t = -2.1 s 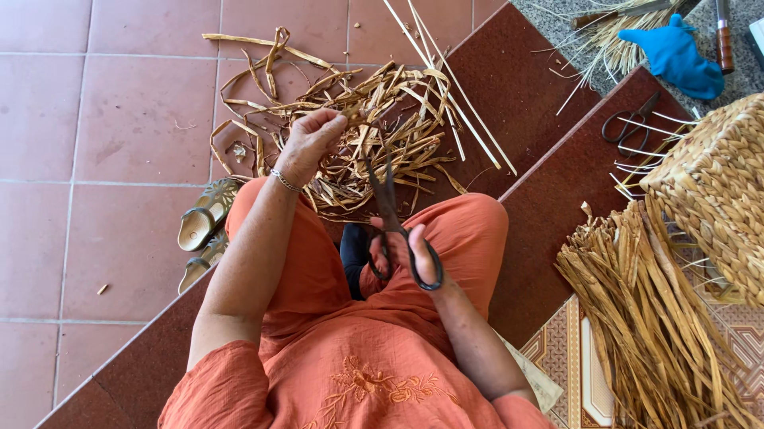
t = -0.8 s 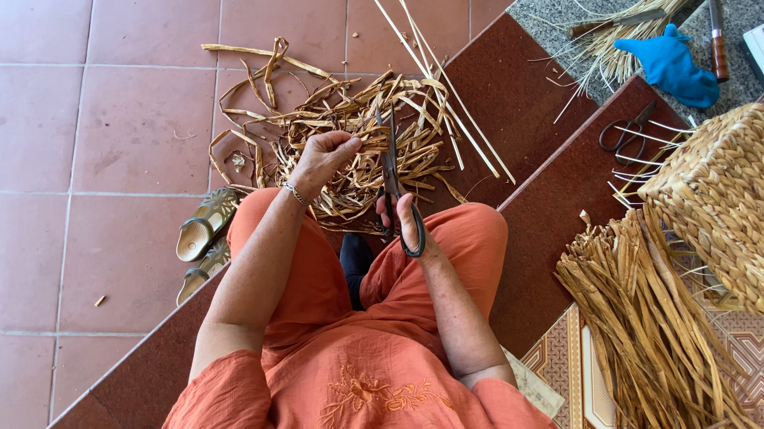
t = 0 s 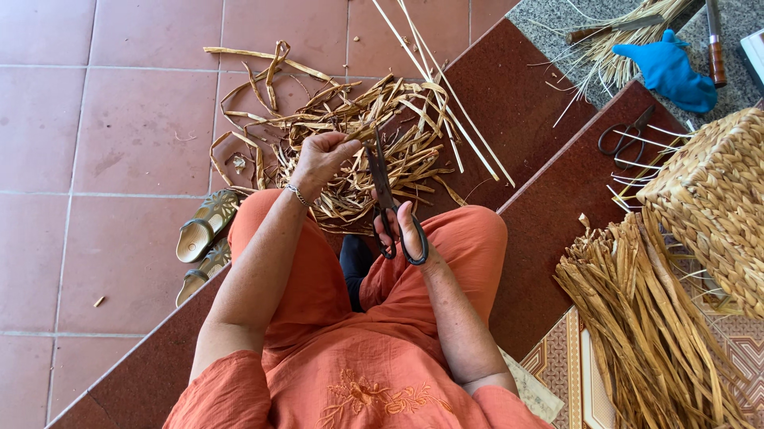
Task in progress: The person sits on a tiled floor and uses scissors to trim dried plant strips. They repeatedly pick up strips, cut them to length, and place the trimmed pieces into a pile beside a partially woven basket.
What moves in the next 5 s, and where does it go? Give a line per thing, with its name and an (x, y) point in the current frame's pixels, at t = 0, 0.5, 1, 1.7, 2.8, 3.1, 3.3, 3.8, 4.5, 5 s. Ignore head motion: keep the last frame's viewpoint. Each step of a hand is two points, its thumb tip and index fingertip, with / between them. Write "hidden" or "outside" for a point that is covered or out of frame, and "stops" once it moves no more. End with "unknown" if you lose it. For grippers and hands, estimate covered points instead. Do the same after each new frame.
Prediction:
large black scissors: (387, 200) (391, 193) (458, 189) (526, 262) stops
bunch of dried plant strips: (351, 147) (354, 151) (335, 140) (312, 83) (524, 195) (652, 315) (631, 357) (598, 365) hidden hidden
left hand: (359, 146)/(361, 146) (361, 150)/(364, 155) (341, 134)/(346, 140) (315, 78)/(325, 66) (458, 197)/(473, 151) (423, 180)/(428, 149) (405, 177)/(407, 152) (394, 178)/(394, 161) (366, 180)/(365, 167) (355, 197)/(350, 176)
right hand: (414, 202)/(374, 192) (410, 192)/(375, 188) (461, 199)/(441, 182) (511, 281)/(539, 265) (509, 202)/(513, 194) (719, 360)/(705, 357) (681, 395)/(669, 390) (634, 400)/(609, 404) (579, 305)/(581, 301) (557, 256)/(555, 253)

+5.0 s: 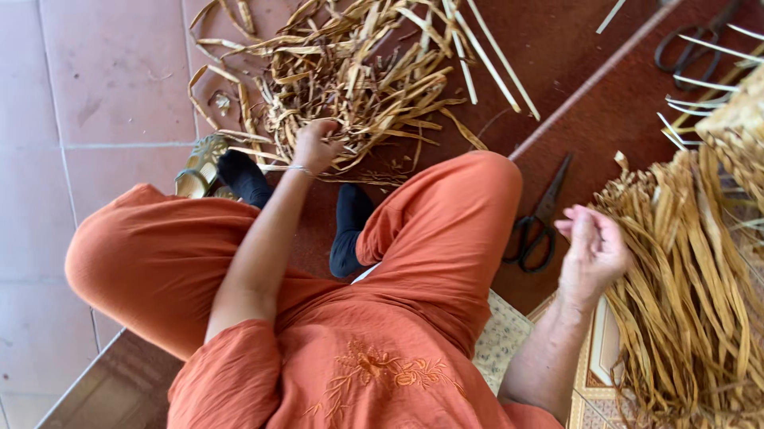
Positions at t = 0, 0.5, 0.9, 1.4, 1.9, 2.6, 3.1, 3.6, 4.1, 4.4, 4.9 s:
bunch of dried plant strips: hidden hidden hidden (300, 180) (286, 168) (222, 124) (176, 221) (307, 158) (368, 143) (349, 141) (343, 134)
left hand: (347, 141)/(340, 117) (325, 157)/(324, 152) (291, 138)/(254, 115) (282, 163)/(284, 167) (268, 152)/(261, 170) (239, 128)/(231, 121) (151, 215)/(130, 202) (198, 179)/(184, 170) (320, 160)/(313, 136) (345, 125)/(361, 124) (356, 134)/(357, 122)
right hand: (580, 212)/(577, 208) (434, 91)/(425, 96) (452, 85)/(442, 92) (430, 91)/(424, 98) (423, 98)/(420, 105) (356, 157)/(348, 171) (359, 148)/(335, 136) (439, 108)/(433, 94) (366, 152)/(362, 137) (359, 164)/(356, 151) (443, 186)/(441, 174)

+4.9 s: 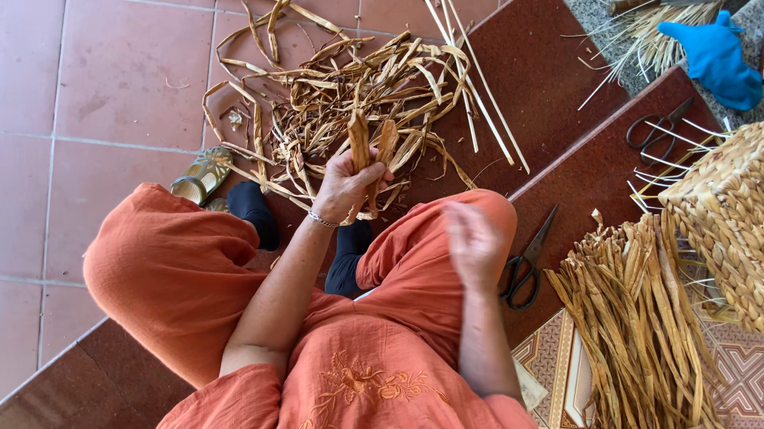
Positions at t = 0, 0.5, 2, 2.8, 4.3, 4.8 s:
large black scissors: (529, 260) (527, 258) (400, 203) (410, 201) (398, 205) (398, 206)
bunch of dried plant strips: (368, 161) (388, 160) (365, 161) (375, 166) (361, 168) (364, 169)
left hand: (380, 163)/(382, 153) (394, 165)/(402, 155) (375, 161)/(374, 162) (389, 178)/(377, 154) (376, 172)/(376, 166) (379, 174)/(380, 170)
right hand: (453, 218)/(451, 208) (504, 284)/(526, 279) (406, 225)/(396, 194) (406, 221)/(402, 201) (403, 230)/(395, 196) (394, 226)/(392, 205)

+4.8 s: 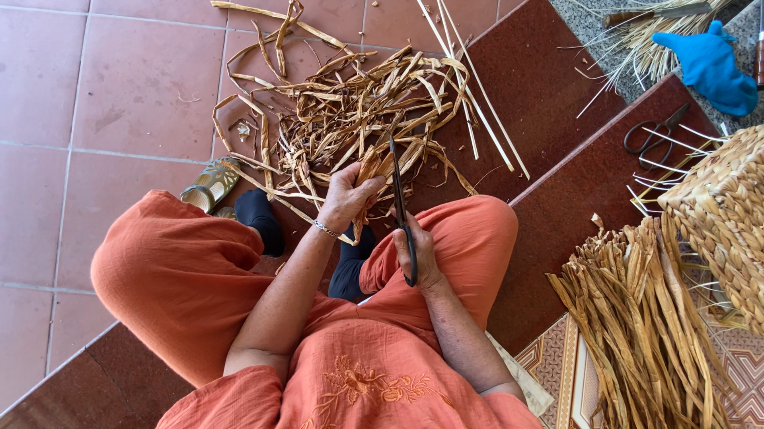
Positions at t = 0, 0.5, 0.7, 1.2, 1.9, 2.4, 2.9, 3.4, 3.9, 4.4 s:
large black scissors: (400, 210) (491, 183) (494, 183) (494, 180) (422, 185) (412, 190) (413, 194) (408, 195) (456, 189) (494, 186)
bunch of dried plant strips: (366, 174) (349, 155) (374, 179) (403, 178) (375, 165) (378, 162) (366, 164) (366, 166) (360, 170) (410, 178)
left hand: (382, 179)/(382, 175) (363, 166)/(352, 157) (385, 181)/(377, 180) (406, 190)/(403, 180) (385, 176)/(383, 168) (393, 169)/(380, 147) (381, 152)/(384, 153) (385, 154)/(388, 163) (373, 148)/(376, 156) (410, 183)/(410, 179)
right hand: (396, 229)/(395, 210) (496, 202)/(466, 178) (502, 190)/(477, 175) (497, 183)/(475, 173) (435, 201)/(414, 181) (413, 209)/(408, 191) (417, 213)/(411, 185) (407, 216)/(409, 191) (465, 201)/(436, 187) (511, 197)/(477, 176)

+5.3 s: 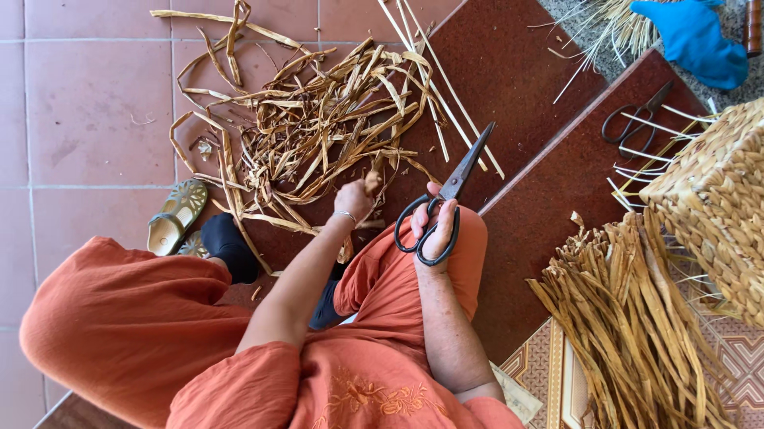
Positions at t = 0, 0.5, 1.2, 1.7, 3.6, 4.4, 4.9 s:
large black scissors: (446, 195) (400, 203) (362, 227) (362, 233) (512, 264) (477, 324) (477, 324)
bunch of dried plant strips: (370, 186) (323, 181) (321, 186) (321, 183) hidden (190, 112) (111, 168)
left hand: (371, 189)/(365, 185) (340, 179)/(341, 175) (348, 188)/(342, 177) (346, 181)/(344, 173) unknown
right hand: (457, 203)/(429, 186) (409, 214)/(390, 191) (369, 240)/(371, 209) (366, 244)/(372, 209) (493, 277)/(524, 271) (282, 208)/(277, 194) (322, 204)/(315, 183)

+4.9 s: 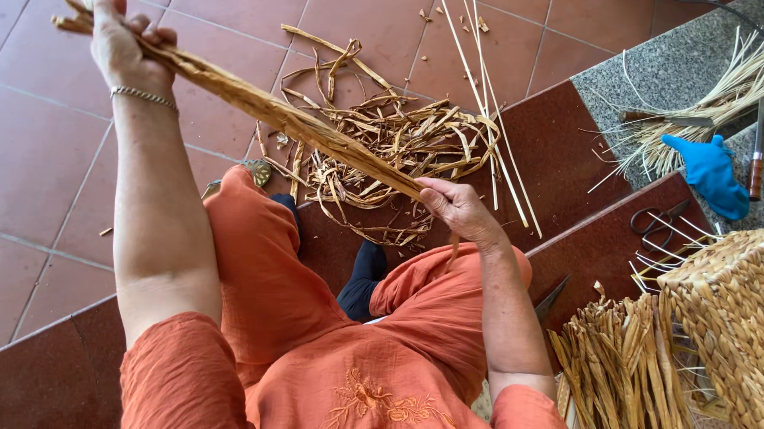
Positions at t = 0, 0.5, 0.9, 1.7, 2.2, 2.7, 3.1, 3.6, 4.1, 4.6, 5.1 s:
large black scissors: (543, 310) (543, 310) (543, 310) (533, 319) (531, 316) (538, 321) (525, 271) (459, 217) (466, 208) (483, 197) (562, 252)
bunch of dried plant strips: (275, 113) (395, 160) (429, 136) (419, 115) (410, 116) (412, 117) (412, 117) (419, 123) (420, 129) (418, 149) (408, 129)
left hand: outside (209, 69)/(195, 61) (399, 174)/(430, 121) (423, 118)/(430, 121) (417, 118)/(419, 126) (417, 121)/(421, 125) (422, 120)/(426, 119) (426, 130)/(430, 133) (429, 133)/(431, 137) (429, 154)/(430, 157) (416, 148)/(419, 136)
right hand: (423, 194)/(415, 179) (411, 158)/(410, 160) (409, 157)/(405, 150) (520, 334)/(544, 334) (508, 340)/(538, 335) (519, 323)/(549, 329) (526, 307)/(504, 274) (453, 245)/(451, 208) (452, 229)/(455, 200) (466, 216)/(484, 187) (538, 259)/(551, 252)

